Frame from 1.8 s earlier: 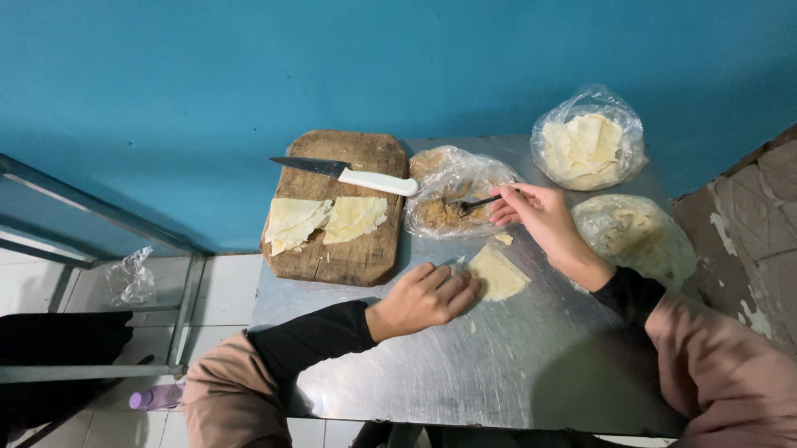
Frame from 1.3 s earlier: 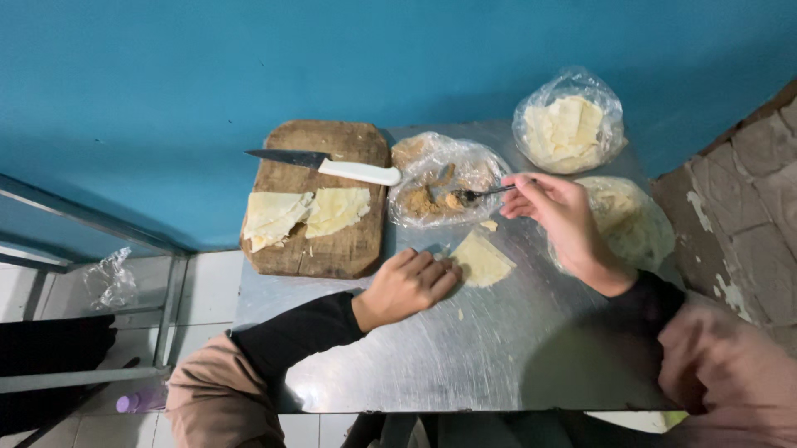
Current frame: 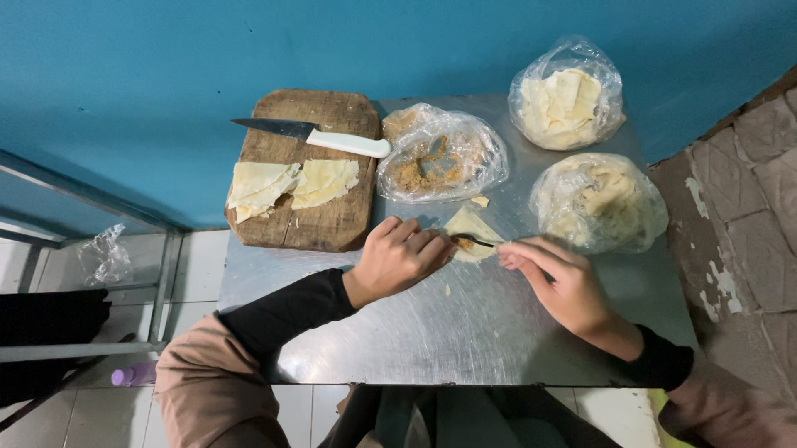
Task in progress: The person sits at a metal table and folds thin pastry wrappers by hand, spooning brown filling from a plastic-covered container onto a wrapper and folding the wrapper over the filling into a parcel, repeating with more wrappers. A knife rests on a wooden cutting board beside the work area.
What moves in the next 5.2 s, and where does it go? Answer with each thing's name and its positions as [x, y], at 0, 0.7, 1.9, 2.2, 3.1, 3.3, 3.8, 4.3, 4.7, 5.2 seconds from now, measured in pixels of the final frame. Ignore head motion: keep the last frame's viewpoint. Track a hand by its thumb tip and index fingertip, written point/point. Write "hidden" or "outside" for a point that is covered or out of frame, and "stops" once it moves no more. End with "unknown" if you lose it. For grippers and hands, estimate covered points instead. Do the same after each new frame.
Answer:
small black spoon: [481, 241] [496, 247] [456, 172] stops
left hand: [450, 249]/[436, 240] [448, 252]/[435, 245] [447, 254]/[454, 234] [442, 256]/[454, 239] [442, 263]/[457, 245] [446, 263]/[462, 239] [443, 267]/[457, 243] [457, 257]/[453, 243] [458, 250]/[456, 240] [458, 258]/[447, 243]
right hand: [516, 260]/[506, 245] [533, 275]/[523, 255] [500, 251]/[497, 234] [502, 248]/[503, 239] [484, 259]/[475, 245] [487, 260]/[477, 246] [498, 270]/[476, 257] [482, 250]/[484, 239] [482, 249]/[478, 238] [484, 256]/[477, 243]

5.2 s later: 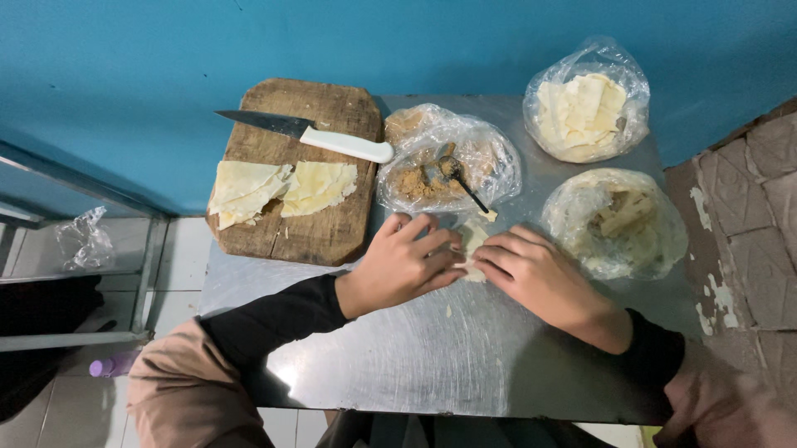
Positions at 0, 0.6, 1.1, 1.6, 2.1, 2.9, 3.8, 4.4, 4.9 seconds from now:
thin pale pastry wrapper: [471, 253] [472, 248] [470, 249] [471, 248] [470, 245] [469, 239] [466, 224] [481, 224] [475, 261]
left hand: [460, 276]/[450, 259] [457, 257]/[444, 249] [458, 259]/[443, 254] [459, 259]/[455, 248] [459, 255]/[452, 244] [458, 245]/[452, 232] [453, 331]/[495, 296] outside outside/[554, 432]
right hand: [488, 274]/[481, 260] [481, 252]/[482, 244] [483, 268]/[479, 251] [488, 265]/[478, 249] [485, 257]/[477, 242] [478, 251]/[476, 233] [484, 243]/[479, 222] [487, 230]/[492, 221] [481, 272]/[486, 258]

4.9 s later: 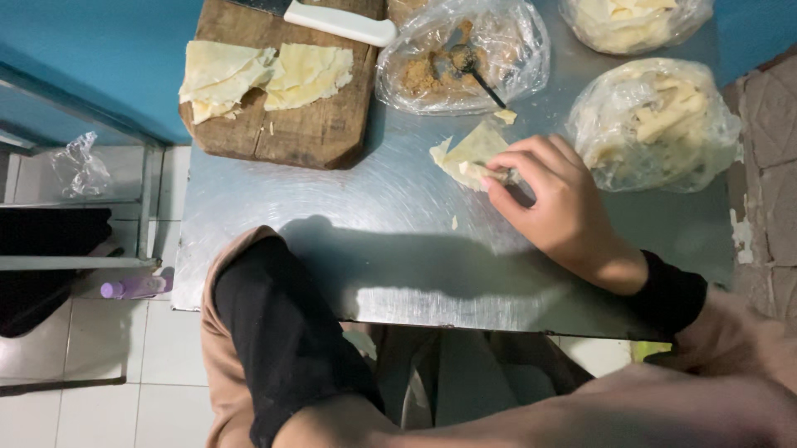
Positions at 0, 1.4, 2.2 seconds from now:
left hand: [532, 356]/[561, 340] [306, 268]/[341, 259] [284, 275]/[318, 269]

